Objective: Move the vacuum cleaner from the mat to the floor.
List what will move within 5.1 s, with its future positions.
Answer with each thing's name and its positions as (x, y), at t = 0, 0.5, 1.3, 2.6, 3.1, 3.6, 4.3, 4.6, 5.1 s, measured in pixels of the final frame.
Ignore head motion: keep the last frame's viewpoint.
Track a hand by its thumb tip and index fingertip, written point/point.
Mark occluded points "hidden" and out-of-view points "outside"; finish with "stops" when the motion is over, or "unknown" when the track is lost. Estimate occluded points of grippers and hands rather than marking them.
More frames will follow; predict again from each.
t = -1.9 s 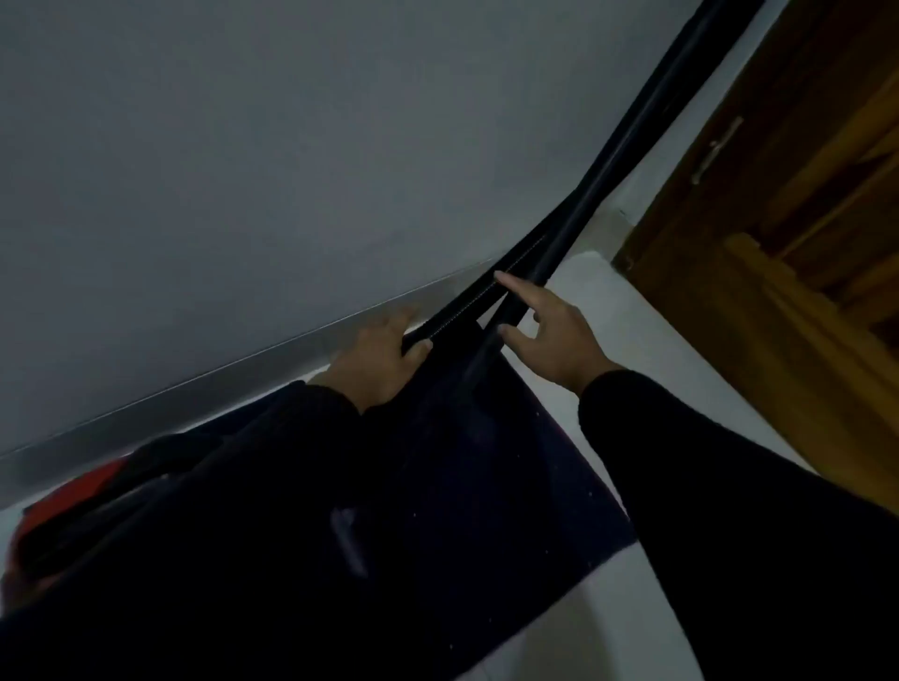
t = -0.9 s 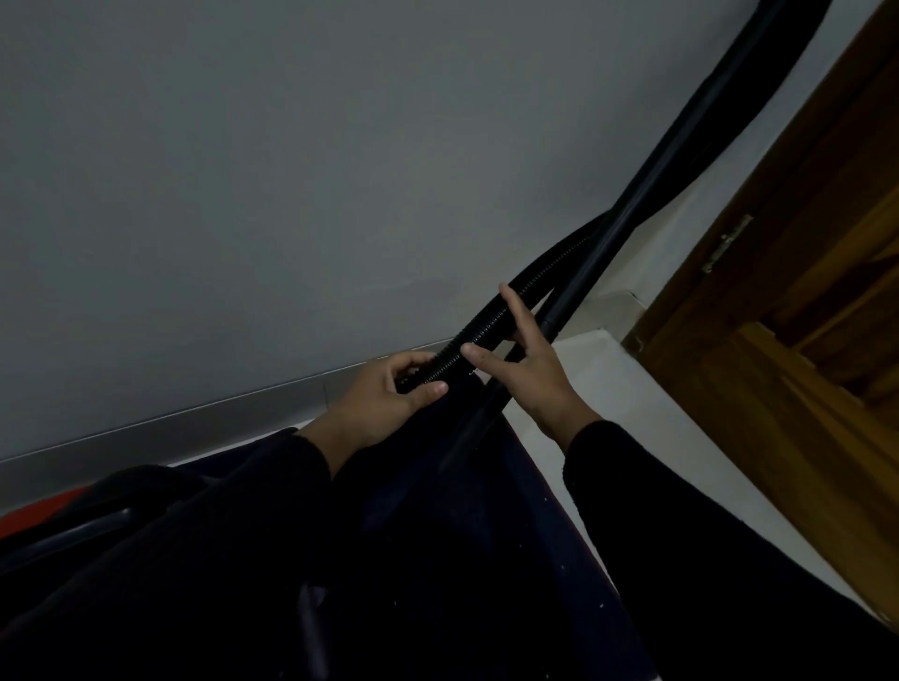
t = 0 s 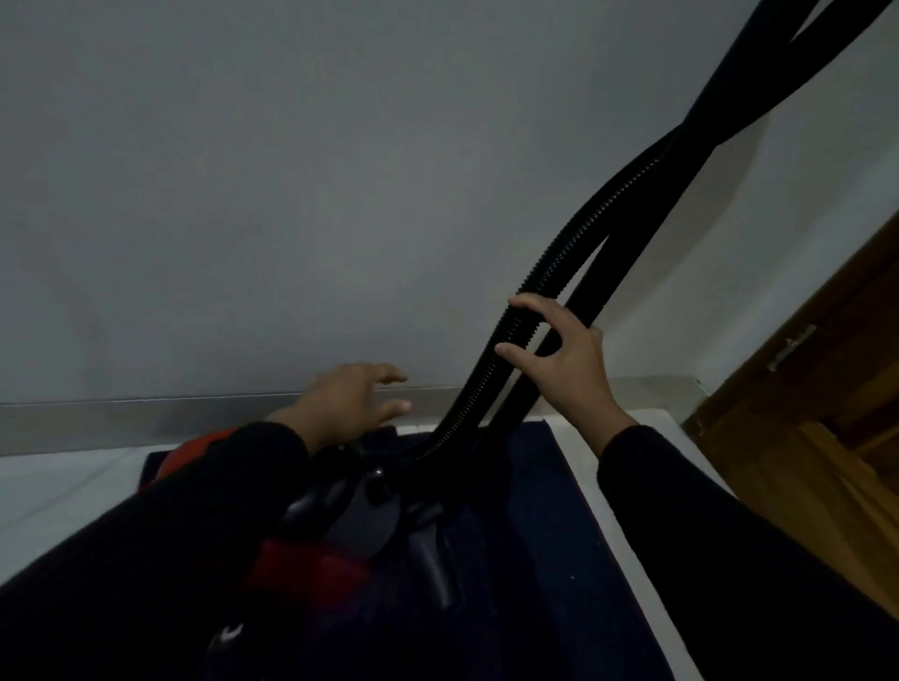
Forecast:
red and black vacuum cleaner body: (302, 541) (255, 546) (150, 645) hidden hidden hidden hidden hidden hidden
black vacuum wand with hose and floor nozzle: (590, 295) (470, 244) (609, 152) hidden hidden hidden hidden hidden hidden
left hand: (412, 406)/(406, 374) (267, 457)/(297, 415) (247, 505)/(347, 416) unknown
right hand: (496, 345)/(509, 301) (385, 348)/(396, 298) (520, 284)/(480, 228) unknown

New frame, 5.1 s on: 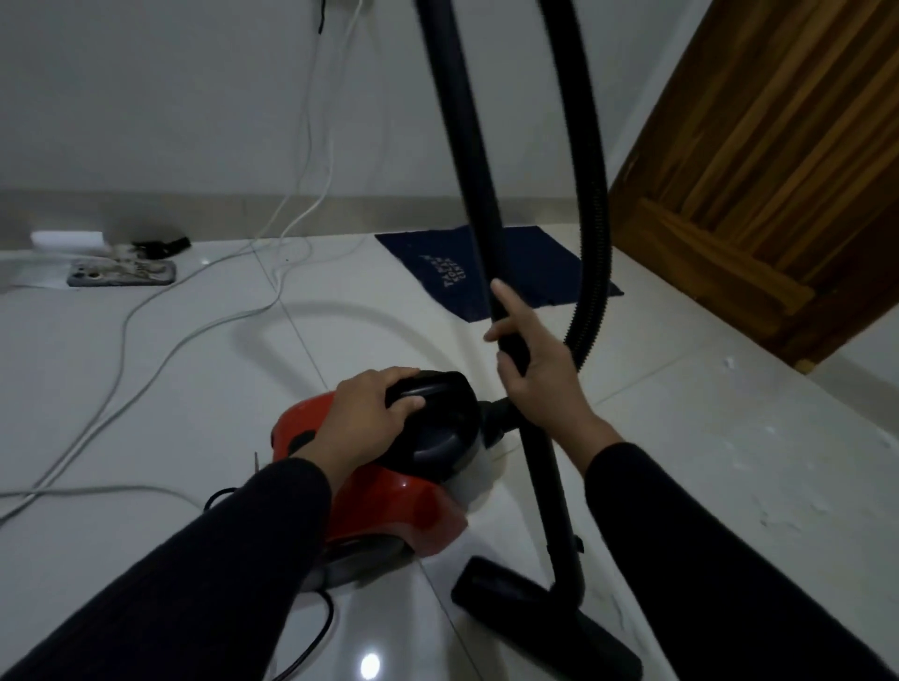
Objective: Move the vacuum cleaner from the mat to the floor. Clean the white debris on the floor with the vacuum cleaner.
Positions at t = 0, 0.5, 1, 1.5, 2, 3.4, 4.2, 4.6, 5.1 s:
red and black vacuum cleaner body: (379, 470) (374, 479) (381, 477) (256, 512) stops
black vacuum wand with hose and floor nozzle: (506, 316) (476, 335) (479, 348) (473, 351) (476, 350) (535, 298) (404, 428) (72, 537) (213, 560)
left hand: (418, 393)/(417, 363) (414, 396)/(410, 373) (415, 391)/(411, 369) (322, 461)/(357, 399) (306, 461)/(350, 397) (498, 261)/(535, 242) unknown
right hand: (504, 354)/(497, 276) (473, 377)/(458, 336) (455, 393)/(446, 360) (451, 388)/(441, 356) (452, 387)/(440, 356) (567, 353)/(598, 340) (499, 433)/(559, 513) (283, 477)/(387, 576) (372, 461)/(408, 493)

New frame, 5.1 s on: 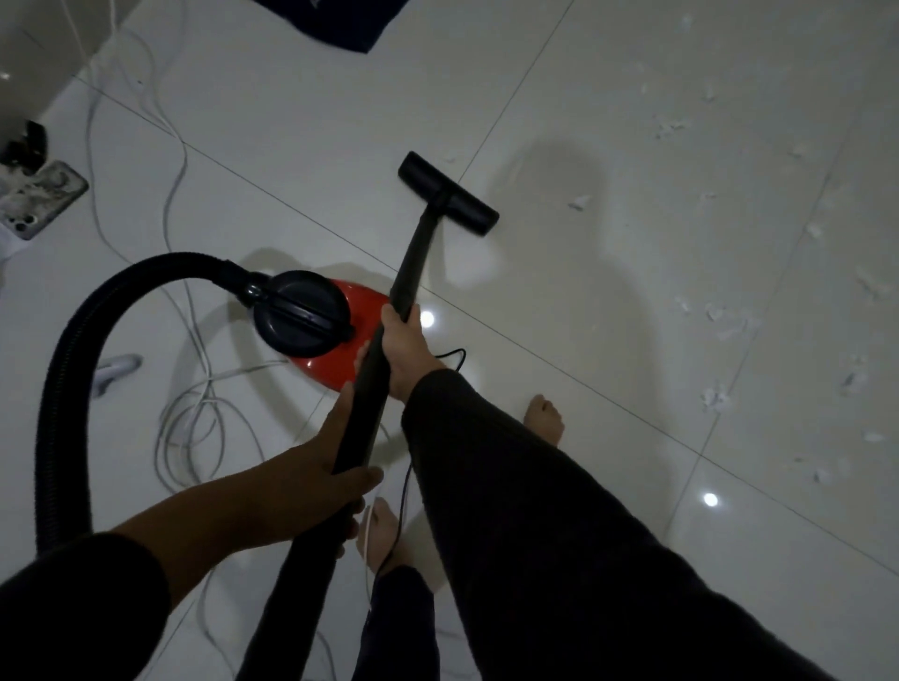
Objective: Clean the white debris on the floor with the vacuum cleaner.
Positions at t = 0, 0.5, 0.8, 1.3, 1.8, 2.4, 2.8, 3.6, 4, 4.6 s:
black vacuum wand with hose and floor nozzle: (374, 379) (488, 268) (540, 197) (569, 34) outside outside outside outside outside outside
left hand: (385, 476)/(366, 372) (521, 309)/(501, 227) (586, 212)/(568, 160) (602, 8)/outside outside outside outside outside outside outside
right hand: (390, 310)/(410, 303) (480, 222)/(489, 226) (530, 156)/(537, 154) outside/(581, 16) outside outside outside outside outside outside

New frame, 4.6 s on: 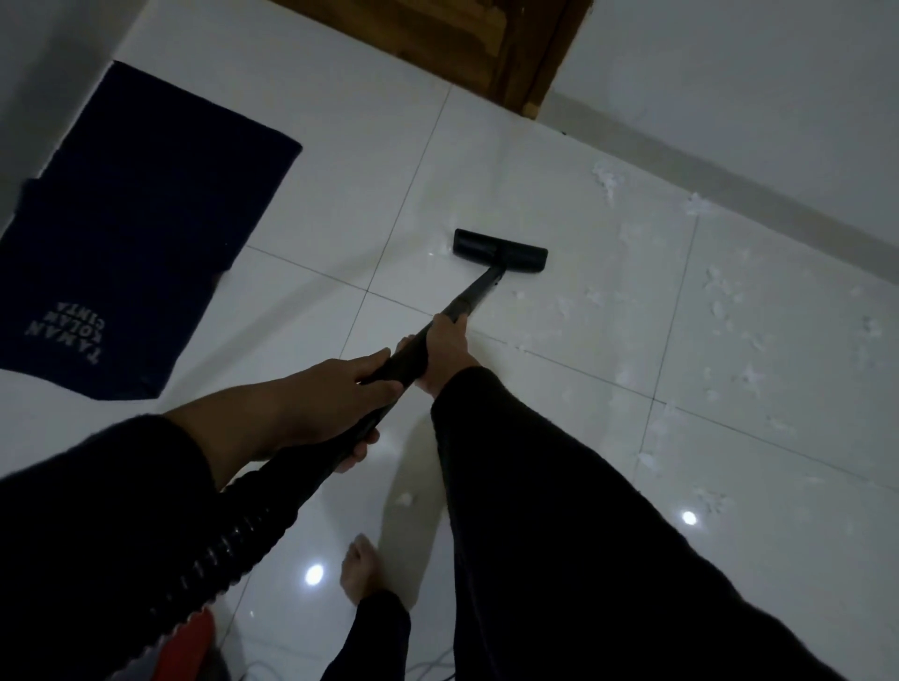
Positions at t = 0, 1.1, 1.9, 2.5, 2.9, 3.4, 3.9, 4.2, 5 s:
black vacuum wand with hose and floor nozzle: (410, 359) (381, 588) outside outside outside outside outside outside outside
left hand: (398, 379)/(400, 344) outside/(370, 615) outside outside outside outside outside outside outside
right hand: (432, 324)/(453, 315) (403, 524)/(431, 493) (360, 680)/(396, 643) outside outside outside outside outside outside

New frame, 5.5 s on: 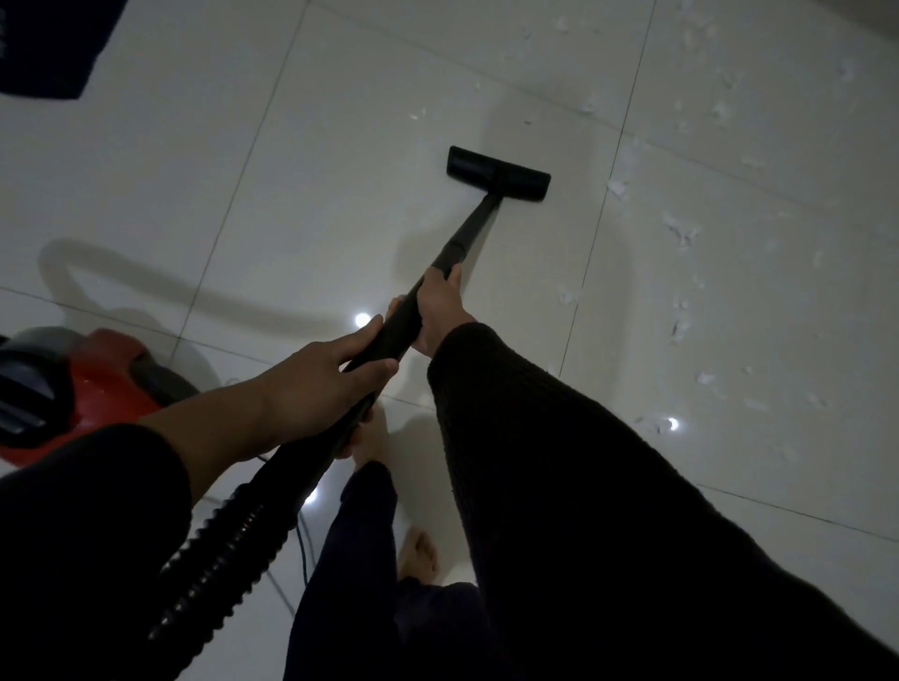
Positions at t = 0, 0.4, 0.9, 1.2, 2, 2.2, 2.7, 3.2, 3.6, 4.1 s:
black vacuum wand with hose and floor nozzle: (399, 331) (390, 222) (427, 101) (451, 33) outside outside outside outside outside outside
left hand: (397, 361)/(393, 306) (379, 219)/(383, 180) (427, 74)/(423, 50) outside outside outside outside outside outside outside
right hand: (424, 277)/(451, 266) (417, 183)/(446, 182) (447, 77)/(472, 79) (463, 20)/(487, 26) outside outside outside outside outside outside

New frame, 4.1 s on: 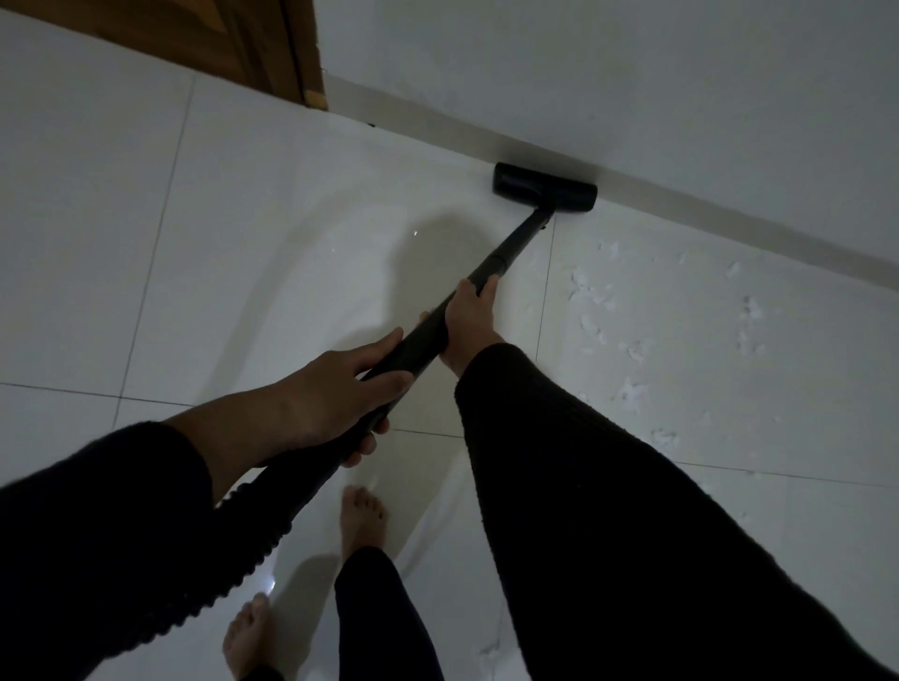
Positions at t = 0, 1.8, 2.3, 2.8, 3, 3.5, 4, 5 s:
black vacuum wand with hose and floor nozzle: (421, 345) outside outside outside outside outside outside outside
left hand: (412, 372)/(410, 320) outside outside outside outside outside outside outside

